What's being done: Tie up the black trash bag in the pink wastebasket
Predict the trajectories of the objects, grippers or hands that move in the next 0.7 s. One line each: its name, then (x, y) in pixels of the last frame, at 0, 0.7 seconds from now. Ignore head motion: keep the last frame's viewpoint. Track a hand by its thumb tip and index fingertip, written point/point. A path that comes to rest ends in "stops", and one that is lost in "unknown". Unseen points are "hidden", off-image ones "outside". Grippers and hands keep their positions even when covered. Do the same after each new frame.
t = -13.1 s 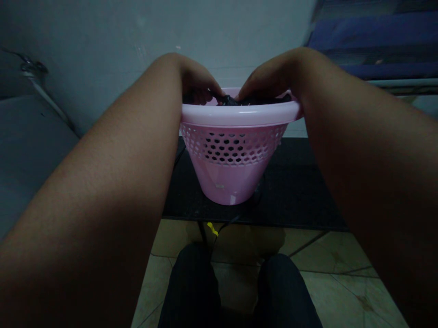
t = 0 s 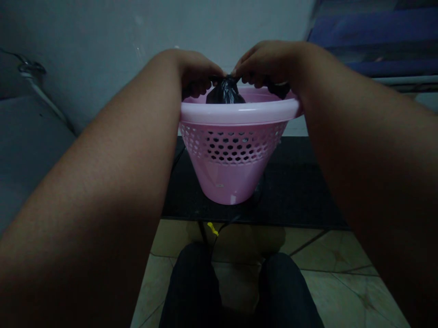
right hand: (235, 78)/(236, 80) (243, 73)/(248, 77)

